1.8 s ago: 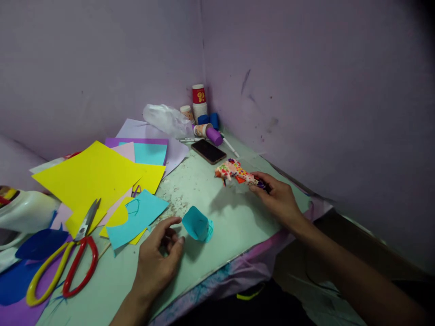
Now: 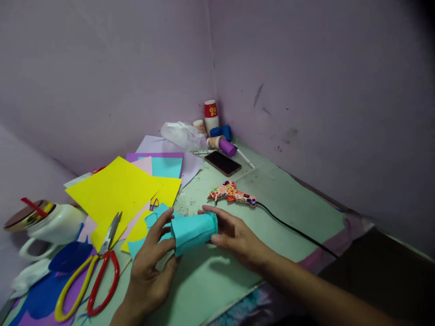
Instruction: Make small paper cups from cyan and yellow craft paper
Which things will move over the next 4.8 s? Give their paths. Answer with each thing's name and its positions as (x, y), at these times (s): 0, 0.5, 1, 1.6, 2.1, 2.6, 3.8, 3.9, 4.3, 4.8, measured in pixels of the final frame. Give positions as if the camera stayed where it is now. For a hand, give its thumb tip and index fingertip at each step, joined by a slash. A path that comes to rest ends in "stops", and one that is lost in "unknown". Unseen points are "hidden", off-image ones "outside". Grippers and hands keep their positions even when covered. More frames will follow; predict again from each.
floral hot glue gun: (230, 193) (230, 193) (230, 193) (230, 193) (220, 197) (217, 220) (222, 224) (222, 224) (220, 224) (219, 226)
cyan paper cup: (194, 231) (187, 232) (188, 239) (177, 241) (165, 236) (164, 236) (159, 238) (160, 238) (165, 236) (164, 237)
left hand: (175, 251)/(184, 242) (180, 240)/(179, 234) (183, 249)/(178, 258) (173, 235)/(173, 242) (162, 232)/(167, 238) (164, 234)/(166, 251) (162, 240)/(154, 266) (163, 239)/(154, 266) (171, 243)/(161, 272) (165, 241)/(154, 268)
right hand: (212, 243)/(203, 209) (207, 252)/(199, 213) (205, 247)/(195, 221) (241, 201)/(239, 190) (228, 217)/(225, 215) (220, 239)/(214, 229) (228, 246)/(226, 248) (228, 245)/(226, 248) (226, 243)/(223, 241) (224, 246)/(226, 251)

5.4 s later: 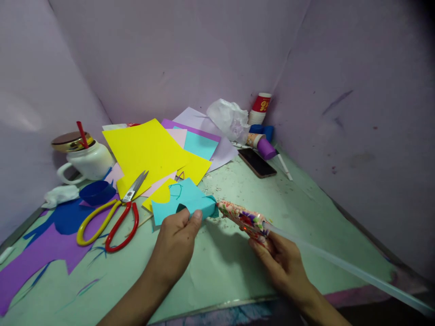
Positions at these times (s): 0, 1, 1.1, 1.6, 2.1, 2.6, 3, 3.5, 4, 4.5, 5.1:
floral hot glue gun: (247, 220) (256, 215) (265, 205) (286, 203) (285, 203) (283, 203) (283, 202) (283, 206) stops
cyan paper cup: (200, 208) (201, 209) (203, 211) (230, 209) (233, 223) (234, 223) (218, 206) (219, 236) (231, 205) (240, 184) (215, 203)
left hand: (201, 211)/(186, 231) (201, 210)/(184, 230) (204, 214)/(188, 234) (235, 226)/(223, 233) (240, 229)/(225, 238) (240, 230)/(226, 239) (221, 202)/(209, 212) (221, 225)/(209, 241) (201, 194)/(201, 183) (197, 189)/(194, 183) (216, 203)/(213, 197)
right hand: (252, 239)/(245, 237) (258, 236)/(254, 232) (271, 225)/(266, 230) (293, 214)/(288, 218) (293, 213)/(283, 217) (292, 213)/(282, 211) (296, 210)/(290, 203) (242, 247)/(224, 200) (218, 227)/(222, 186) (231, 200)/(234, 171) (216, 202)/(212, 197)

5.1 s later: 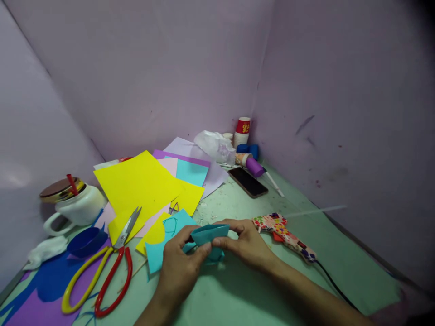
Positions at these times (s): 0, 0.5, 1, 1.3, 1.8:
cyan paper cup: (210, 242) (212, 240) (228, 179) (219, 181) (230, 179)
cut cyan paper scrap: (170, 235) (170, 235) (170, 235) (170, 235) (183, 231)
left hand: (211, 241)/(208, 233) (213, 243)/(207, 229) (129, 207)/(125, 205) (142, 209)/(140, 211) (168, 240)/(160, 229)
right hand: (211, 241)/(207, 233) (215, 240)/(211, 232) (228, 174)/(229, 175) (223, 173)/(222, 173) (284, 192)/(281, 181)

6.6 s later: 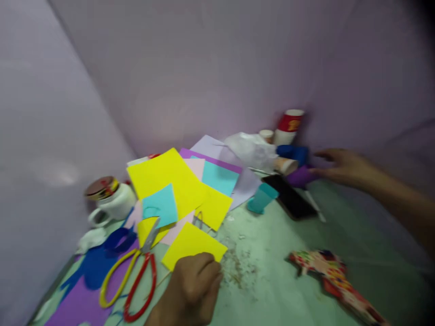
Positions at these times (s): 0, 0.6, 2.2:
cyan paper cup: (262, 198) (264, 197) (240, 270)
left hand: (217, 274)/(224, 279) (217, 273)/(225, 274) (252, 281)/(239, 261)
right hand: (311, 164)/(314, 156) (272, 205)/(265, 200) (247, 290)/(241, 245)

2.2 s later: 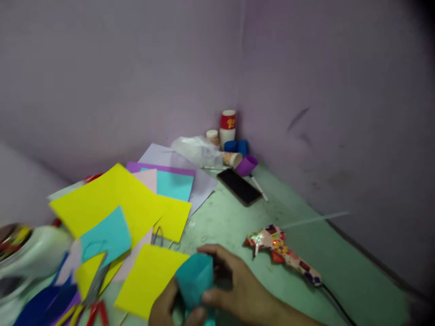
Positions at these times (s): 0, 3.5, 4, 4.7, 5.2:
cyan paper cup: (197, 283) (255, 176) stops
cut cyan paper scrap: (107, 237) (107, 237) (107, 237) (103, 246) (120, 181)
translucent plastic bag: (197, 151) (198, 150) (195, 145) (189, 135) (189, 135)
red and yellow scissors: (88, 302) (88, 302) (88, 302) (83, 314) outside
left hand: (208, 290)/(200, 271) outside unknown
right hand: (200, 305)/(195, 255) (199, 159)/(203, 142) unknown

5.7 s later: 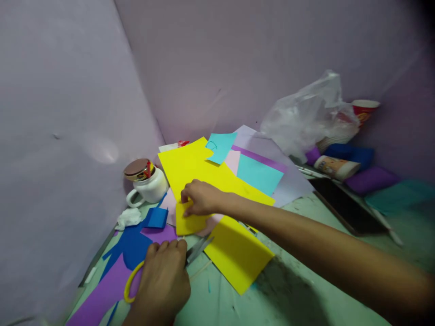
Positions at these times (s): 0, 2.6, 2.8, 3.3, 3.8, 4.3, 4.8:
yellow paper cup: (190, 218) outside outside outside outside hidden hidden
small yellow paper square: (239, 254) (239, 254) (235, 241) (289, 280) outside outside outside
red and yellow scissors: (182, 260) (175, 251) stops
left hand: (173, 269)/(186, 269) (288, 321)/(285, 270) (240, 286)/(242, 253) unknown
right hand: (188, 214)/(185, 204) outside/(357, 299) outside unknown

